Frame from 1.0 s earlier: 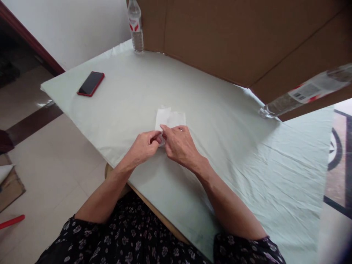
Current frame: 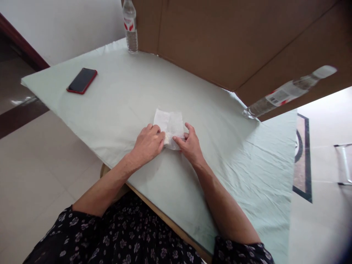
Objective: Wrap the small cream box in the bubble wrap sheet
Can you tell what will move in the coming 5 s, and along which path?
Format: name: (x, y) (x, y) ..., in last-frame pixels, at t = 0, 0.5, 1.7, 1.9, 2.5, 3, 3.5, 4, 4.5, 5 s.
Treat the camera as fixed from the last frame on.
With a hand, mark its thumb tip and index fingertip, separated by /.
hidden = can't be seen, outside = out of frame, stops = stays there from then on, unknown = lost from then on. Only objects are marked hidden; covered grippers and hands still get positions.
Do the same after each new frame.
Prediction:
bubble wrap sheet: (169, 128) (168, 125) (164, 125) (164, 124) (163, 121) (164, 138) (162, 144) (163, 142) (164, 136) (161, 139)
left hand: (160, 138)/(162, 139) (162, 138)/(163, 140) (161, 139)/(164, 134) (161, 139)/(164, 134) (161, 138)/(166, 133) (161, 140)/(158, 124) (153, 149)/(159, 138) (163, 136)/(161, 138) (164, 135)/(164, 130) (159, 130)/(156, 135)
right hand: (174, 136)/(184, 123) (167, 131)/(177, 118) (174, 134)/(175, 121) (169, 127)/(174, 122) (162, 121)/(164, 124) (163, 134)/(159, 136) (162, 151)/(157, 137) (166, 135)/(165, 142) (163, 144)/(164, 127) (161, 145)/(166, 124)

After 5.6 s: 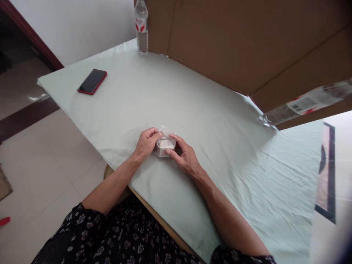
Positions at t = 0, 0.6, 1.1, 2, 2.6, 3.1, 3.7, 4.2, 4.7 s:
left hand: (164, 133)/(161, 138) (164, 134)/(162, 138) (164, 138)/(163, 132) (164, 142)/(162, 129) (166, 142)/(166, 137) (165, 143)/(166, 137) (166, 143)/(166, 137) (166, 143)/(165, 135) (166, 142)/(162, 140)
right hand: (167, 150)/(168, 136) (164, 154)/(164, 142) (164, 150)/(177, 126) (167, 141)/(174, 128) (169, 129)/(168, 122) (168, 127)/(165, 122) (168, 127)/(166, 127) (170, 129)/(168, 133) (168, 138)/(164, 140)

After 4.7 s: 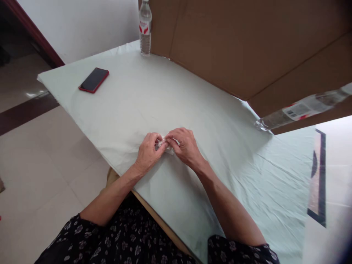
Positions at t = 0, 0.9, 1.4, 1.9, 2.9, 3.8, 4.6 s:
left hand: (166, 142)/(162, 141) (163, 146)/(162, 141) (162, 145)/(160, 139) (162, 147)/(159, 127) (156, 140)/(154, 125) stops
right hand: (169, 138)/(164, 141) (168, 150)/(169, 134) (169, 150)/(167, 134) (167, 154)/(172, 130) (164, 150)/(169, 131) stops

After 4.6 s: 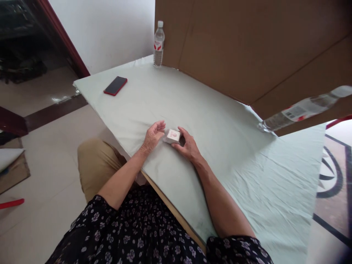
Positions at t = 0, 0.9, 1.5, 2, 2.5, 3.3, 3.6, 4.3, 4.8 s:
bubble wrap sheet: (173, 136) (174, 137) (172, 135) (174, 137) (177, 134) (175, 136) (179, 134) (178, 128) (188, 125)
small cream box: (173, 136) (174, 137) (171, 133) (173, 134) (176, 134) (179, 133) stops
left hand: (163, 134)/(164, 122) (168, 140)/(170, 125) (170, 139)/(172, 126) (176, 142)/(174, 126) (179, 146)/(176, 123) (169, 129)/(174, 127) (168, 129)/(167, 123) (155, 124)/(158, 120) (188, 137)/(195, 126)
right hand: (171, 144)/(176, 127) (175, 143)/(178, 128) (177, 134)/(175, 139) (180, 129)/(178, 132) (183, 113)/(182, 119) (174, 136)/(179, 134) (189, 130)/(188, 136) (194, 127)/(193, 132) (193, 132)/(193, 128)

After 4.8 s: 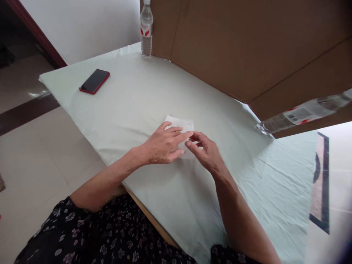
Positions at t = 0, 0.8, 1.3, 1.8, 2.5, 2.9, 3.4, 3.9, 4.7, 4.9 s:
bubble wrap sheet: (180, 133) (168, 147) (169, 148) (169, 148) (169, 148) (169, 148) (169, 148) (169, 148) (168, 135) (168, 133)
small cream box: (168, 154) (168, 154) (205, 148) (222, 158) (222, 158) (220, 159) (179, 143) (166, 145) stops
left hand: (181, 148)/(189, 134) (141, 154)/(141, 157) (160, 166)/(157, 162) (146, 144)/(145, 137) (161, 155)/(165, 144) (161, 161)/(165, 142) (156, 161)/(156, 139) (156, 162)/(156, 141) (159, 153)/(161, 155) (160, 146)/(161, 147)
right hand: (187, 141)/(186, 135) (184, 168)/(181, 170) (199, 152)/(203, 140) (185, 160)/(185, 146) (166, 160)/(168, 143) (216, 163)/(225, 152) (180, 150)/(183, 136) (166, 152)/(166, 138) (174, 162)/(178, 136) (175, 151)/(176, 147)

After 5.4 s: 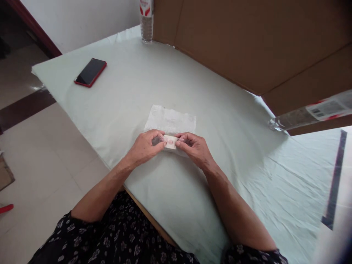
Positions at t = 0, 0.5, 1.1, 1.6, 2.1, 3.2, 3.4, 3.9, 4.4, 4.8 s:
bubble wrap sheet: (171, 128) (170, 132) (171, 134) (171, 135) (170, 136) (172, 132) (176, 131) (180, 143) (176, 140) (173, 136)
small cream box: (170, 143) (169, 148) (169, 149) (168, 150) hidden hidden hidden (173, 152) stops
left hand: (165, 142)/(163, 142) (165, 145)/(162, 147) (166, 145)/(160, 148) (167, 146)/(160, 149) (153, 146)/(149, 138) (155, 143)/(154, 140) (160, 141)/(156, 142) (164, 150)/(170, 152) (167, 154)/(171, 150) (167, 154)/(171, 151)
right hand: (176, 142)/(180, 146) (175, 146)/(180, 150) (177, 146)/(180, 150) (179, 146)/(176, 142) (167, 156)/(160, 150) (161, 151)/(161, 149) (161, 151)/(158, 134) (202, 159)/(207, 148) (183, 150)/(194, 132) (179, 148)/(190, 129)

